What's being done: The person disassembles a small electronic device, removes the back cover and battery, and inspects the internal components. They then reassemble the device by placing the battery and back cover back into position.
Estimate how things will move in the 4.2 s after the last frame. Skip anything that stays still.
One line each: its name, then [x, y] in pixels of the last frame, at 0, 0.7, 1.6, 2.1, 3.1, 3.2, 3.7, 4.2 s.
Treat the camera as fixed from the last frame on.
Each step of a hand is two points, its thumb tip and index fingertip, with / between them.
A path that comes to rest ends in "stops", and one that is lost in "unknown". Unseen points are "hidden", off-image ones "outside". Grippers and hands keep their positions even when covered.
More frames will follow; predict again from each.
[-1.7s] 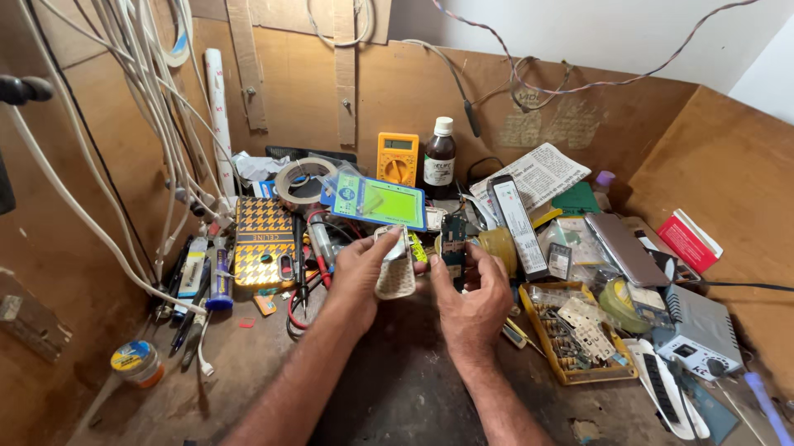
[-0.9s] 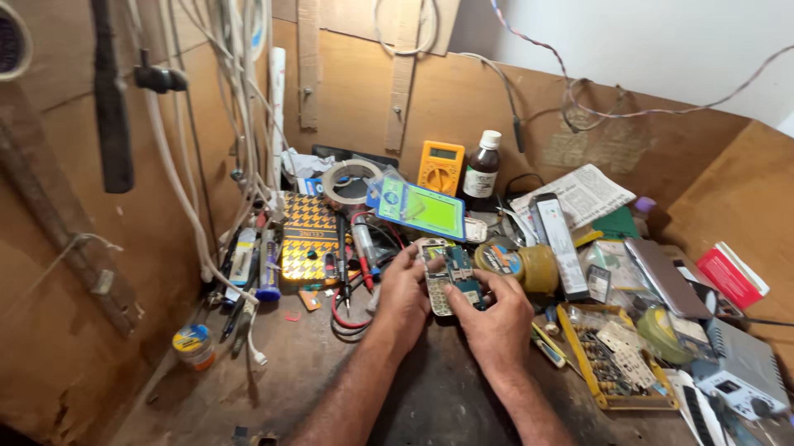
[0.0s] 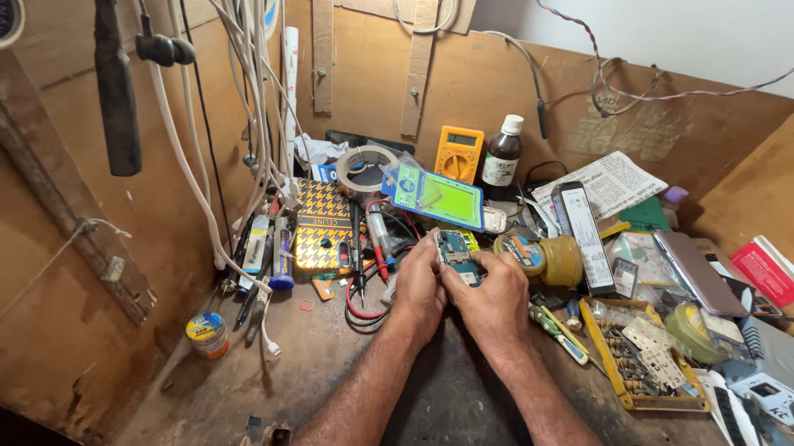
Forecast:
white phone front housing with keypad: [449, 259] [449, 260] [455, 265] [457, 265] [461, 268] [461, 267] [461, 272] [456, 273]
left hand: [432, 243]/[448, 226] [454, 254]/[447, 225] [443, 237]/[443, 223] [446, 241]/[440, 223] [456, 252]/[446, 228] [457, 252]/[447, 228] [452, 248]/[447, 235] [455, 243]/[445, 226]
right hand: [445, 269]/[471, 254] [474, 272]/[471, 258] [470, 273]/[474, 260] [449, 285]/[475, 256] [464, 272]/[477, 257] stops

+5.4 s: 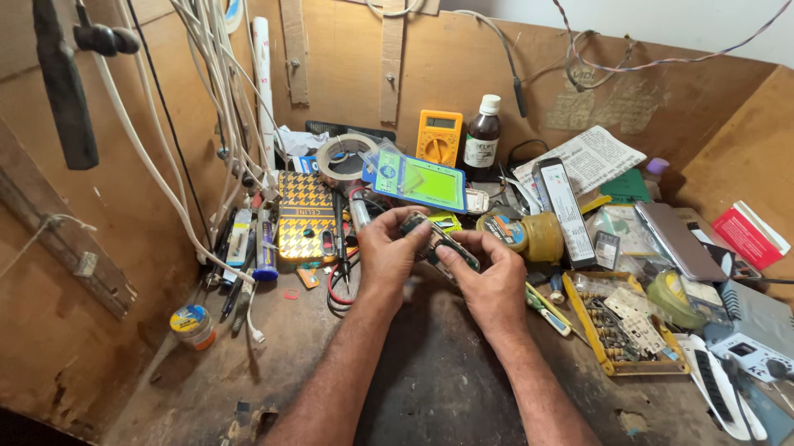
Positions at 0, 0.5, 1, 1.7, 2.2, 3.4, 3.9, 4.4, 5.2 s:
white phone front housing with keypad: [442, 242] [439, 236] [444, 241] [448, 258] [450, 265] stops
green phone circuit board: [439, 243] [437, 239] [441, 246] [446, 256] [450, 263] [443, 266] stops
left hand: [429, 223]/[426, 212] [421, 219]/[417, 210] [439, 242]/[434, 228] [451, 260]/[450, 241] [448, 242]/[443, 227] [447, 243]/[449, 223] [449, 247]/[450, 224] stops
right hand: [445, 251]/[451, 243] [449, 248]/[454, 239] [452, 247]/[457, 235] [455, 240]/[494, 207] [456, 243]/[468, 227] [463, 231]/[464, 223] [466, 231]/[468, 227] stops

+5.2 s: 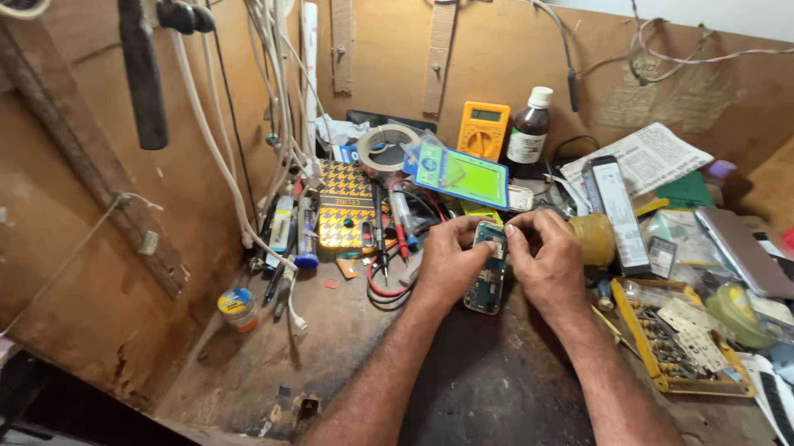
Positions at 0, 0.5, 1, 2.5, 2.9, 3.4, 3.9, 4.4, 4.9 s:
white phone front housing with keypad: [488, 269] [486, 267] [487, 268] [491, 268] [482, 244] [491, 235] [493, 237] [508, 248] [490, 254]
green phone circuit board: [488, 269] [486, 267] [487, 268] [491, 267] [482, 244] [487, 239] [490, 238] [509, 247] [490, 253]
left hand: [494, 243]/[494, 221] [492, 243]/[495, 220] [495, 243]/[497, 221] [498, 244]/[503, 222] [473, 218]/[466, 202] [474, 215]/[475, 210] [473, 215]/[473, 211] [497, 247]/[495, 238] [490, 228]/[485, 211]
right hand: [509, 229]/[514, 226] [510, 225]/[515, 225] [511, 226]/[515, 227] [518, 226]/[512, 231] [486, 253]/[493, 246] [488, 246]/[494, 242] [493, 244]/[498, 231] [510, 236]/[528, 214] [490, 249]/[487, 244]

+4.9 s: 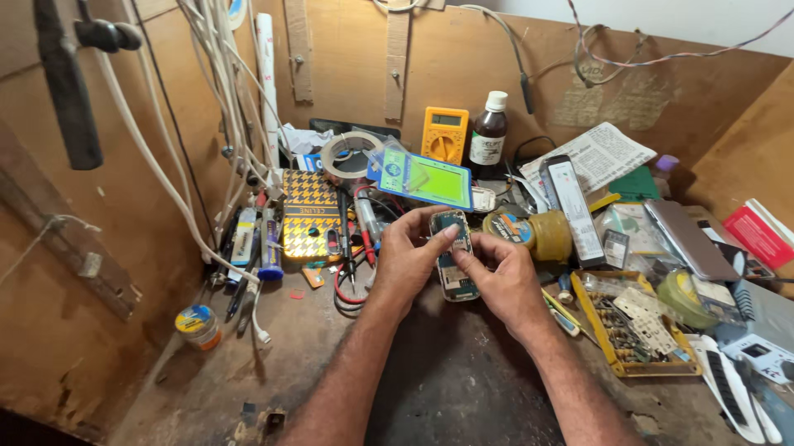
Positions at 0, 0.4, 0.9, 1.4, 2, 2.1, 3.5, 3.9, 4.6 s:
white phone front housing with keypad: [455, 256] [438, 242] [433, 242] [446, 240] [440, 244] [435, 246] [433, 253] [437, 251] [433, 237]
green phone circuit board: [455, 255] [438, 241] [433, 240] [446, 237] [440, 243] [435, 244] [433, 252] [437, 249] [433, 236]
left hand: [454, 231]/[449, 214] [426, 220]/[421, 212] [422, 212]/[414, 203] [447, 236]/[443, 222] [433, 219]/[432, 217] [430, 217]/[426, 213] [436, 219]/[431, 209] [434, 218]/[430, 207] [432, 224]/[424, 208]
right hand: [455, 251]/[452, 246] [438, 267]/[447, 260] [453, 256]/[449, 248] [463, 251]/[456, 255] [455, 255]/[452, 254] [451, 260]/[450, 256] [442, 259]/[451, 263] [443, 257]/[449, 263] [444, 258]/[445, 256]

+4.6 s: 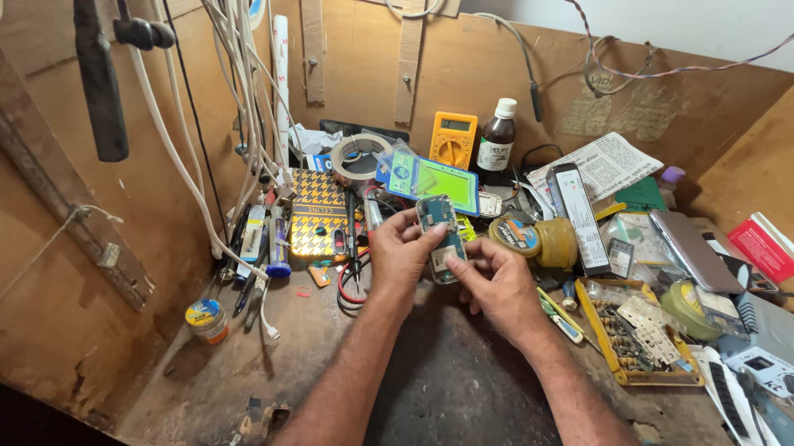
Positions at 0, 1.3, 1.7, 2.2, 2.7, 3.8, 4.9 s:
white phone front housing with keypad: [442, 240] [445, 229] [452, 235] [445, 237] [438, 239] [407, 238] [412, 242]
green phone circuit board: [442, 239] [447, 229] [454, 235] [445, 236] [438, 238] [407, 237] [412, 241]
left hand: [441, 228]/[433, 211] [442, 224]/[433, 194] [451, 231]/[443, 196] [422, 213]/[436, 200] [442, 232]/[438, 210] [413, 211]/[412, 208] [417, 204]/[420, 207]
right hand: [452, 262]/[453, 259] [451, 257]/[461, 218] [455, 260]/[453, 223] [480, 233]/[478, 224] [460, 256]/[457, 272] [445, 253]/[468, 224] [497, 228]/[533, 203]

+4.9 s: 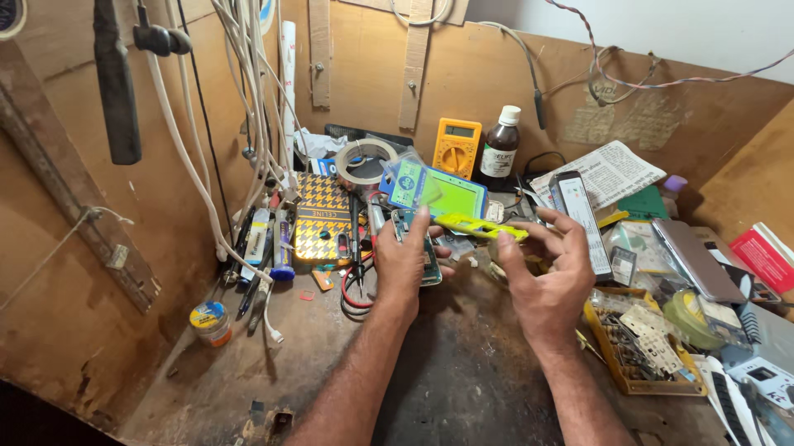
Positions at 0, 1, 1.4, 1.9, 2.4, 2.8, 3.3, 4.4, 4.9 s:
white phone front housing with keypad: [418, 249] [440, 257] [450, 258] [449, 258] hidden hidden hidden hidden [479, 254]
green phone circuit board: [418, 248] [440, 256] [450, 255] [449, 256] hidden hidden hidden hidden hidden
yellow phone back housing: [480, 228] [495, 232] [502, 237] [464, 255] [460, 256] [458, 257] [458, 255] [464, 269] [478, 257]
left hand: [423, 211]/[426, 214] [455, 233]/[460, 228] [427, 227]/[459, 231] [438, 232]/[453, 212] [437, 227]/[458, 220] [433, 229]/[457, 223] [428, 227]/[453, 222] [463, 234]/[465, 226] [483, 241]/[487, 227]
right hand: [504, 238]/[539, 213] [481, 253]/[491, 213] [493, 241]/[500, 225] [454, 261]/[473, 245] [446, 264]/[469, 242] [445, 265]/[469, 242] [444, 265]/[468, 241] [484, 242]/[481, 236] [493, 241]/[497, 228]

